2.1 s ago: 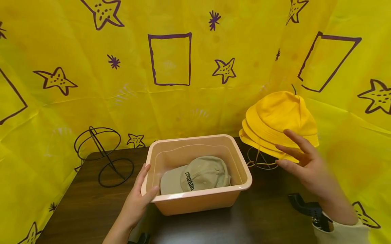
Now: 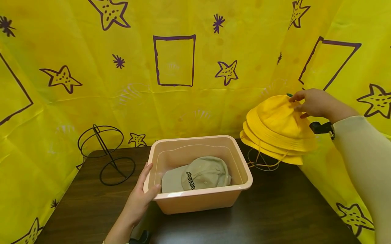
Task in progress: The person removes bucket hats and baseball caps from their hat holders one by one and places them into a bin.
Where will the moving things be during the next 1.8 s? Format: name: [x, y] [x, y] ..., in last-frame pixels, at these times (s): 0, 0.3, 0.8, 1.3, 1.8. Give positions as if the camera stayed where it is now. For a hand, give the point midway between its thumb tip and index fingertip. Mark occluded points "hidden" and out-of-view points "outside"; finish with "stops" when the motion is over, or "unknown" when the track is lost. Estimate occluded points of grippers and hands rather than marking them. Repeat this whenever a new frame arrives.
yellow bucket hat with green sprout: [282, 121] [282, 121] [286, 110] [295, 99] hidden
right hand: [292, 106] [296, 103] [307, 90] [318, 75] unknown

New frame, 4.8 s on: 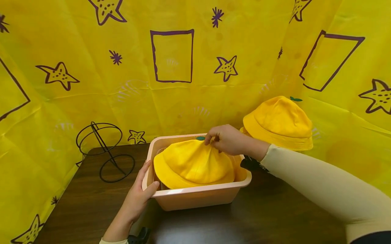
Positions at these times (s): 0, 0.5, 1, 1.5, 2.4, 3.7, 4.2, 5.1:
yellow bucket hat with green sprout: [194, 165] [190, 168] [180, 169] [179, 170] [177, 173] [183, 171] [194, 170] [194, 170]
right hand: [207, 146] [192, 153] [183, 176] [185, 179] [185, 186] [188, 184] [190, 163] [258, 130]

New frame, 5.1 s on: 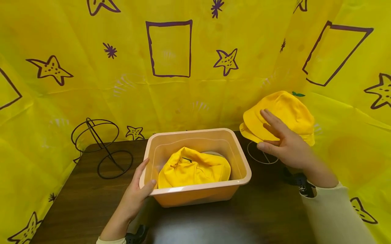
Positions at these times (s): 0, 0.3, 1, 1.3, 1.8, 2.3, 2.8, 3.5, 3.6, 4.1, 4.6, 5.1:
yellow bucket hat with green sprout: [282, 115] [282, 115] [282, 115] [282, 115] [282, 115] [278, 121] [279, 114] [284, 90] [281, 88] [265, 74] [230, 93] [193, 135]
right hand: [259, 128] [297, 107] [303, 82] [292, 85] [278, 97] [281, 104] [290, 97] [304, 71] [303, 67] [293, 54] [256, 70] [216, 116]

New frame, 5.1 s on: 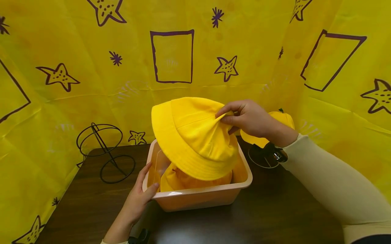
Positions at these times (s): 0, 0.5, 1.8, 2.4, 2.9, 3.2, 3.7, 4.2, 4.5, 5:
yellow bucket hat with green sprout: [195, 137] [200, 146] [185, 166] [181, 170] [179, 172] [179, 173] [177, 174] [177, 174] [178, 173] [187, 169]
right hand: [217, 119] [212, 132] [183, 163] [179, 176] [181, 182] [183, 184] [182, 184] [182, 183] [184, 184] [194, 181]

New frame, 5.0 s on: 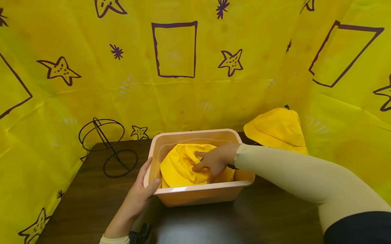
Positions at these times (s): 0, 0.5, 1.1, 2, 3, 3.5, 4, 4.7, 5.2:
yellow bucket hat with green sprout: [279, 129] [279, 129] [279, 129] [279, 129] [277, 133] [277, 133] [278, 130] [284, 122] [293, 115]
right hand: [196, 178] [209, 159] [240, 116] [284, 94] [280, 113] [281, 113] [282, 111] [295, 100] [312, 94]

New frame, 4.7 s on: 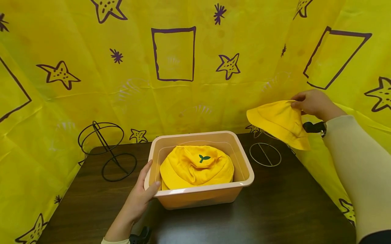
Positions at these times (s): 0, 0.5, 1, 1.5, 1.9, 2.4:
yellow bucket hat with green sprout: [281, 122] [289, 115] [299, 102] [305, 81] [300, 64] hidden
right hand: [290, 102] [307, 96] [321, 83] [333, 55] [333, 31] unknown

